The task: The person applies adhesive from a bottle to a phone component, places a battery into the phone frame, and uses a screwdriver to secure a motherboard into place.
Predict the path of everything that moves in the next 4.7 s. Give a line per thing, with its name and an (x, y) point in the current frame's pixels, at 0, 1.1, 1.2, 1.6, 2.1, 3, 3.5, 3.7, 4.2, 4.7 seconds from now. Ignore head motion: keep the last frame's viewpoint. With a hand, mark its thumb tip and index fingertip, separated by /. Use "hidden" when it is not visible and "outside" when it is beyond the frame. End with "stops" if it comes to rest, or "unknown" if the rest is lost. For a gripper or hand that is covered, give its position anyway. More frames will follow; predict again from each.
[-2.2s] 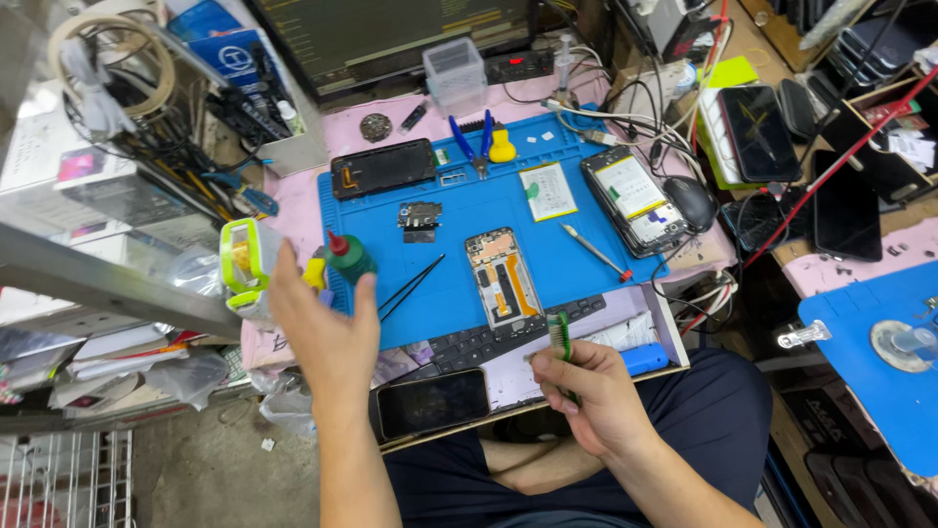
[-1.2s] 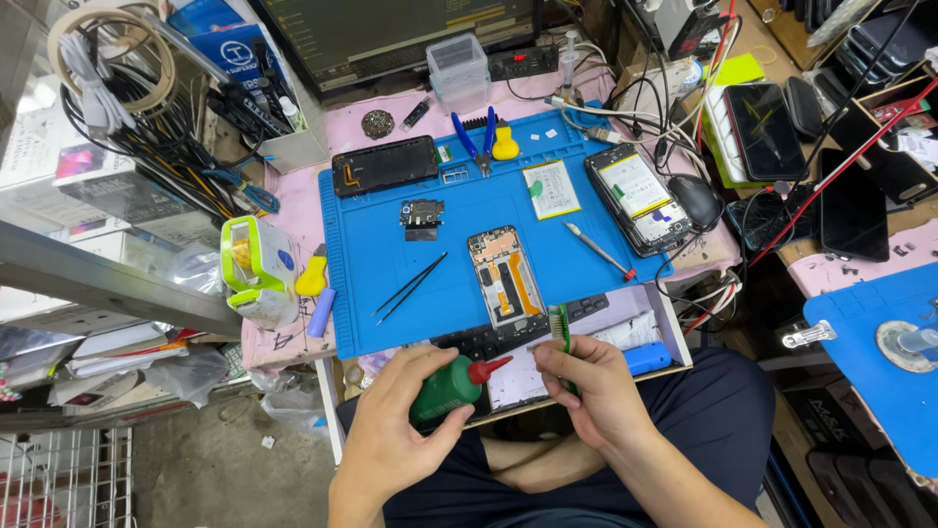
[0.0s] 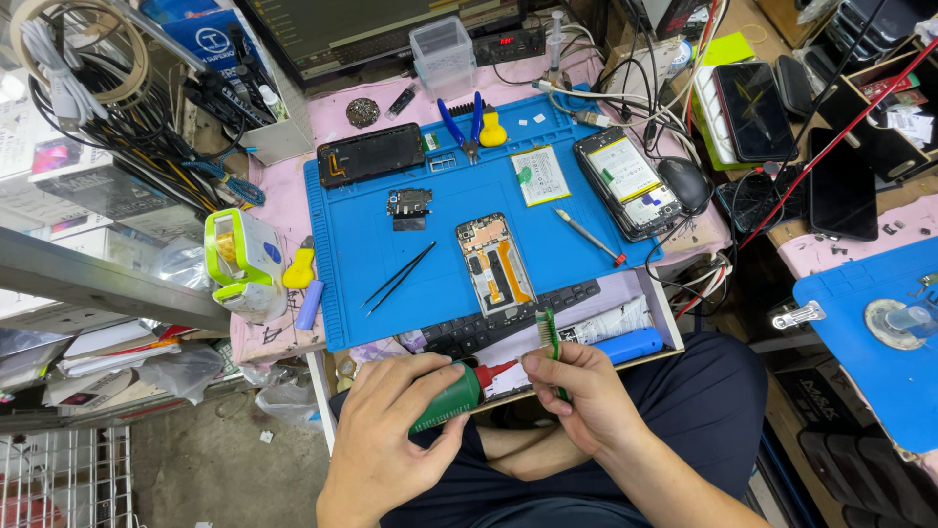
green bottle with red nozzle: (451, 393) (366, 318) (343, 274) (335, 251) stops
green toothbrush: (554, 349) (553, 349) (551, 349) (556, 350) (545, 345) (544, 340) (521, 366) (510, 373) (516, 366) (516, 366)
left hand: (461, 418)/(457, 369) (384, 340)/(346, 288) (362, 294)/(324, 253) (339, 270)/(291, 238) (514, 360)/(506, 371) (500, 361)/(502, 353) (505, 365)/(511, 355) (486, 354)/(492, 345) (497, 364)/(503, 356) (504, 372)/(510, 369)
right hand: (535, 361)/(533, 365) (540, 363)/(534, 365) (541, 363)/(533, 366) (543, 362)/(537, 363) (532, 363)/(528, 363) (534, 361)/(523, 362) (527, 377)/(514, 388) (520, 388)/(514, 406) (525, 379)/(519, 402) (526, 379)/(520, 403)

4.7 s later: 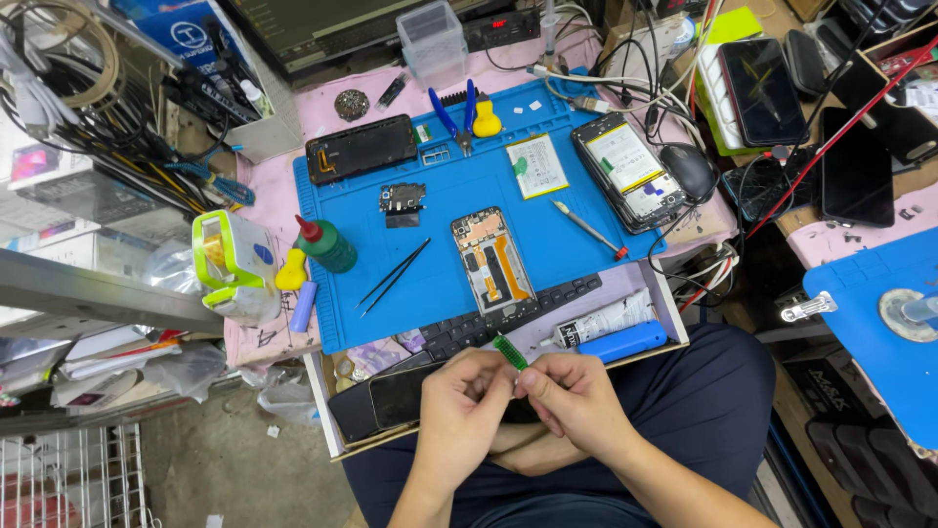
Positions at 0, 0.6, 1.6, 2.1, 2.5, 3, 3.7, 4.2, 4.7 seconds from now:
green toothbrush: (517, 359) (568, 300) (581, 345) (583, 355) (586, 356) (571, 286) (554, 295) (555, 299) (551, 302)
open phone frame with orange flex cables: (492, 261) (492, 261) (508, 305) (507, 313) (504, 316) (533, 388) (543, 405) (538, 407) (548, 407)
left hand: (505, 367)/(511, 363) (442, 324)/(439, 306) (460, 259)/(457, 245) (460, 273)/(457, 251) (448, 276)/(450, 250) (495, 320)/(503, 304) (520, 330)/(529, 317) (517, 330)/(526, 318) (516, 338)/(527, 321)
right hand: (527, 373)/(521, 397) (548, 306)/(542, 300) (553, 354)/(546, 344) (555, 364)/(545, 350) (558, 367)/(548, 353) (560, 298)/(549, 291) (537, 324)/(534, 321) (540, 325)/(534, 323) (535, 334)/(534, 330)

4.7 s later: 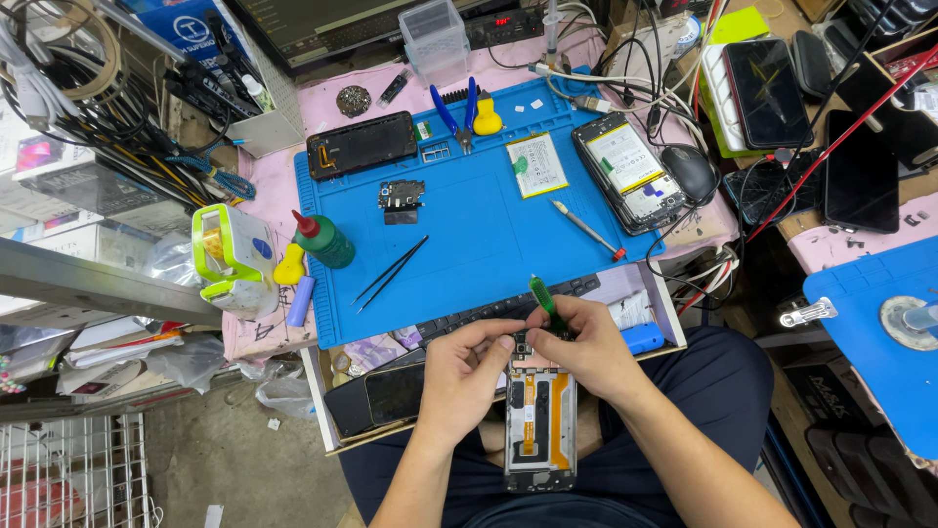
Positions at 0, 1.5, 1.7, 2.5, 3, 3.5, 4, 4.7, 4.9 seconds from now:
green toothbrush: (547, 305) (595, 273) (594, 273) (398, 288) (356, 267) (357, 275) stops
open phone frame with orange flex cables: (541, 411) (497, 261) (500, 260) (483, 255) (501, 257) (507, 256) (492, 248) stops
white phone battery: (536, 164) (536, 164) (536, 164) (536, 164) (536, 164) (536, 164) (536, 164) (509, 164) (482, 245)
black motherboard cover: (402, 199) (402, 199) (402, 199) (402, 199) (402, 199) (402, 199) (403, 193) (379, 198) (377, 197)
left hand: (510, 341)/(522, 324) (436, 245)/(432, 235) (441, 248)/(436, 237) (384, 314)/(372, 307) (367, 294)/(353, 287) (419, 209)/(388, 199) (417, 212)/(397, 211) stops
right hand: (529, 337)/(529, 332) (588, 286)/(590, 262) (588, 288)/(589, 268) (515, 341)/(522, 288) (535, 308)/(538, 266) (543, 301)/(543, 261) (543, 203)/(559, 187) (528, 192)/(553, 155) (530, 266)/(527, 228)

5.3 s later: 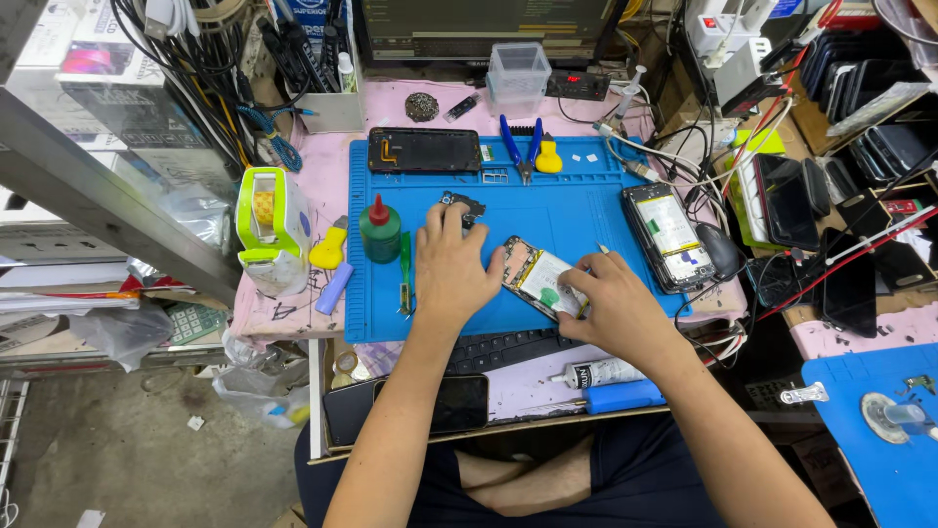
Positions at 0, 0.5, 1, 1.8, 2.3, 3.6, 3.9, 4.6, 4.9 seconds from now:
open phone frame with orange flex cables: (548, 283) (548, 283) (548, 283) (548, 283) (548, 283) (591, 303) (600, 309) stops
white phone battery: (553, 285) (550, 283) (550, 282) (551, 281) (538, 276) (611, 308) (599, 312) stops
black motherboard cover: (462, 208) (462, 209) (463, 208) (466, 208) (464, 207) (473, 213) (504, 275) (531, 291) (524, 276)
left hand: (500, 254)/(482, 237) (498, 254)/(482, 238) (500, 254)/(484, 236) (502, 254)/(487, 237) (499, 253)/(484, 237) (475, 224)/(467, 188) (496, 288)/(483, 245) (505, 299)/(508, 271) (496, 284)/(491, 269)
right hand: (565, 317)/(563, 281) (561, 318)/(560, 287) (561, 322)/(559, 292) (534, 305)/(539, 264) (529, 292)/(528, 270) (566, 336)/(570, 272) (557, 285)/(539, 261) (546, 270)/(538, 254) (540, 280)/(539, 248)

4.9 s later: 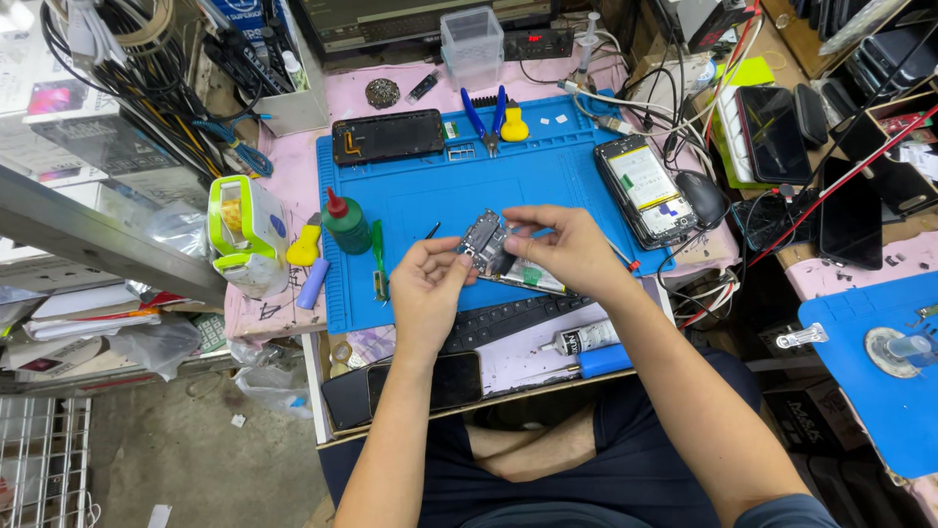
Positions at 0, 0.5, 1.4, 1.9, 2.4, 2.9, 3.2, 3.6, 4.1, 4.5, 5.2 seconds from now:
open phone frame with orange flex cables: (525, 273) (525, 273) (505, 265) (509, 264) (491, 254) (498, 262) (517, 262) (517, 267) (523, 281) (527, 301) (517, 316)
white phone battery: (535, 274) (535, 274) (535, 274) hidden hidden hidden (526, 272) (532, 282) (533, 299) (536, 319) (521, 332)
black motherboard cover: (488, 245) (501, 240) (484, 251) (485, 250) (482, 249) (479, 245) (488, 246) (488, 246) (501, 244) (505, 263) (502, 274)
left hand: (465, 257)/(460, 243) (449, 257)/(443, 237) (451, 269)/(463, 253) (451, 273)/(468, 252) (450, 277)/(467, 251) (478, 257)/(466, 255) (486, 264)/(465, 256) (484, 264)/(465, 248) (487, 256)/(484, 246) (492, 270)/(493, 262) (491, 275)/(492, 265)
right hand: (507, 247)/(505, 215) (509, 270)/(510, 225) (501, 262)/(494, 239) (506, 255)/(498, 239) (493, 283)/(479, 268) (494, 267)/(486, 258) (493, 251)/(501, 223) (488, 248)/(501, 234) (509, 241)/(510, 236) (521, 245)/(514, 249) (515, 256)/(504, 256)

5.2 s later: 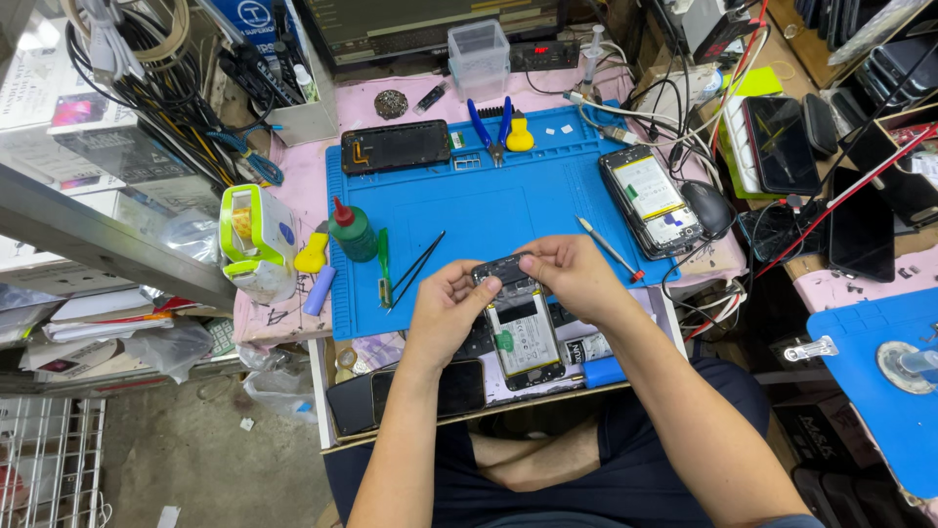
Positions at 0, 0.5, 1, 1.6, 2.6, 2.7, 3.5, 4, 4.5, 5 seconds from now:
green bottle with red nozzle: (352, 233) (352, 233) (352, 233) (352, 233) (352, 233) (352, 233) (352, 233) (352, 233) (284, 168) (272, 141)
open phone frame with orange flex cables: (520, 323) (520, 317) (514, 268) (516, 260) stops
white phone battery: (525, 339) (527, 333) (532, 275) (533, 264) stops
black motherboard cover: (507, 282) (503, 275) (486, 253) stops
slim screwdriver with red cap: (610, 248) (610, 248) (610, 248) (610, 248) (572, 211) (553, 200) (540, 180) stops
left hand: (496, 282)/(497, 272) (493, 281)/(492, 270) (486, 263)/(460, 239) (491, 266)/(457, 238) (479, 263)/(473, 235) (480, 262)/(471, 232) (444, 226)/(441, 207) (345, 269)/(325, 254) (298, 172)/(256, 156) (324, 182)/(291, 163)
right hand: (520, 263)/(510, 264) (537, 265)/(515, 265) (535, 318)/(539, 238) (542, 300)/(528, 233) (584, 220)/(574, 206) (565, 206)/(556, 192) (539, 189)/(539, 176) stops

